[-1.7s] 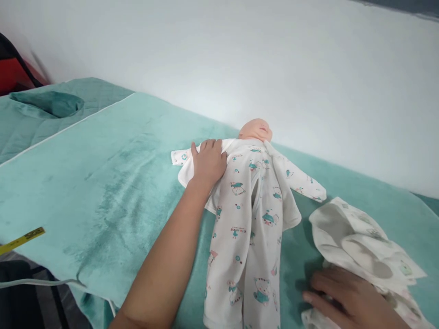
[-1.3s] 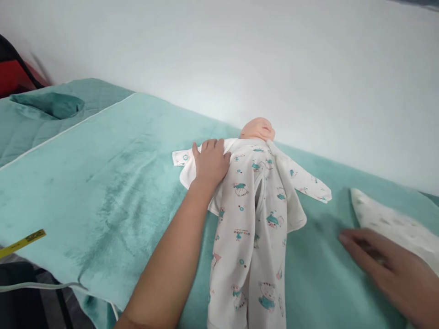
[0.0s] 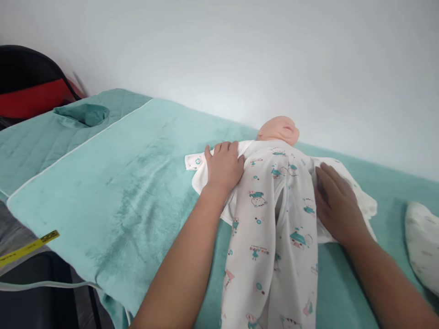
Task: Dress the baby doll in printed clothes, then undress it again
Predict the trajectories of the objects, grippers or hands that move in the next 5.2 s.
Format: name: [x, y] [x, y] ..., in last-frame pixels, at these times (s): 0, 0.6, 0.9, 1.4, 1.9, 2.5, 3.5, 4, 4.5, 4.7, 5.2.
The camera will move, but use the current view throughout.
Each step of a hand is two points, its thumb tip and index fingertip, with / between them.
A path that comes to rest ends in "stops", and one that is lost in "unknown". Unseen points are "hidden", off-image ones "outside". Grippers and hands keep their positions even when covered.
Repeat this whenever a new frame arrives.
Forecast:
baby doll: [274, 147] [274, 147] [277, 136] [279, 137] [260, 144] [279, 133] [279, 147] stops
white printed baby shirt: [322, 196] [322, 199] [325, 174] [324, 171] [242, 191] [232, 185] [234, 185] [235, 186] [235, 186] [235, 186] [235, 190]
left hand: [240, 155]/[240, 147] [238, 155]/[239, 148] [231, 151]/[233, 149] [228, 151]/[228, 151] [217, 156]/[223, 153] [214, 157]/[220, 150] [215, 160]/[219, 152] [215, 161]/[219, 153] [215, 161]/[220, 153] [215, 161]/[220, 152] [221, 161]/[229, 145]
right hand: [311, 190]/[314, 168] [325, 176]/[321, 162] [247, 157]/[243, 154] [236, 157]/[237, 157] [266, 143]/[277, 142] [262, 148]/[256, 143] [310, 184]/[312, 164] stops

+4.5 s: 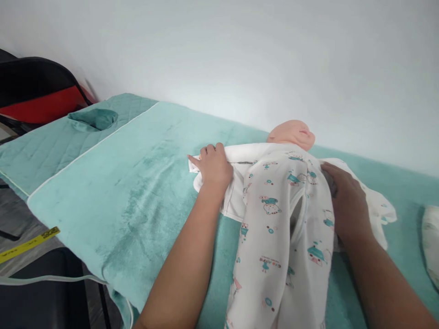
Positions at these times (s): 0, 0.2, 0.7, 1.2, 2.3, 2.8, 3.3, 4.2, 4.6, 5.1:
baby doll: [285, 148] [285, 148] [284, 148] [280, 147] [276, 137] [268, 142] [270, 204] stops
white printed baby shirt: [238, 187] [238, 187] [238, 192] [324, 204] [321, 210] [322, 209] [324, 225] stops
white baby pants with teal prints: [285, 239] [285, 239] [285, 239] [285, 239] [285, 239] [285, 239] [274, 249] [272, 277] [268, 299] [265, 324]
left hand: [219, 162]/[223, 154] [219, 162]/[223, 154] [224, 162]/[233, 146] [225, 160]/[231, 146] [312, 158]/[315, 156] [309, 160]/[313, 158] [279, 167]/[264, 149] [261, 207]/[246, 191] [241, 219]/[229, 224] [240, 266]/[229, 260]
right hand: [317, 186]/[319, 166] [315, 186]/[318, 166] [317, 186]/[318, 166] [340, 184]/[337, 171] [357, 187]/[360, 175] [376, 184]/[385, 178] [302, 180]/[297, 166] [299, 191]/[316, 201] [299, 233]/[314, 240] [294, 279]/[313, 293]

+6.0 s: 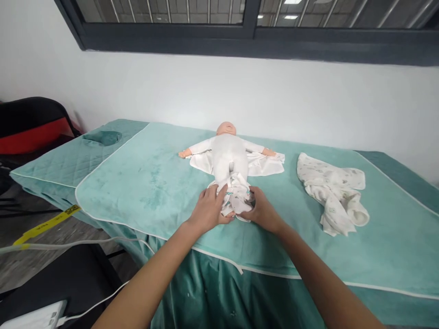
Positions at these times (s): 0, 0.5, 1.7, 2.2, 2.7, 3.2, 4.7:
white baby pants with teal prints: [235, 195] [236, 210] [235, 245] [245, 247] [230, 204] [229, 205] outside
left hand: [231, 219]/[227, 187] [222, 212]/[227, 195] [220, 215]/[219, 218] [232, 260]/[236, 247] [217, 176]/[206, 179] [210, 160]/[202, 170] outside
right hand: [238, 213]/[244, 192] [244, 213]/[246, 211] [251, 211]/[276, 215] [249, 229]/[269, 232] [266, 180]/[278, 183] [251, 164]/[271, 187] [251, 215]/[248, 211]

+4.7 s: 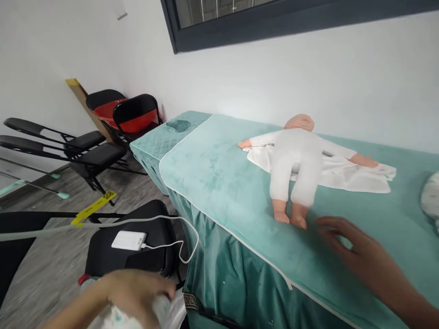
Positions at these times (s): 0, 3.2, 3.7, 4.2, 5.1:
cream patterned baby garment: [431, 196] [431, 196] outside [396, 199] outside
right hand: [321, 234]/[315, 227] [381, 239]/[382, 226] outside outside outside

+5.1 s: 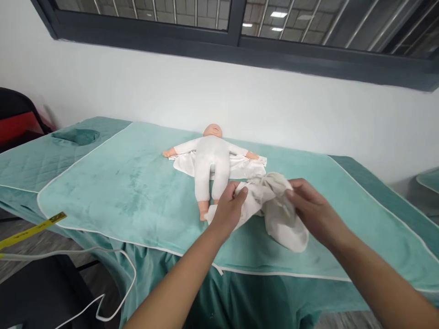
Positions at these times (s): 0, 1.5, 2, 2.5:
baby doll: [213, 157] [201, 146] [158, 143] [146, 135]
white printed baby shirt: [237, 166] [237, 166] [237, 166] [222, 166]
left hand: [247, 188]/[246, 196] [196, 154]/[201, 154] unknown

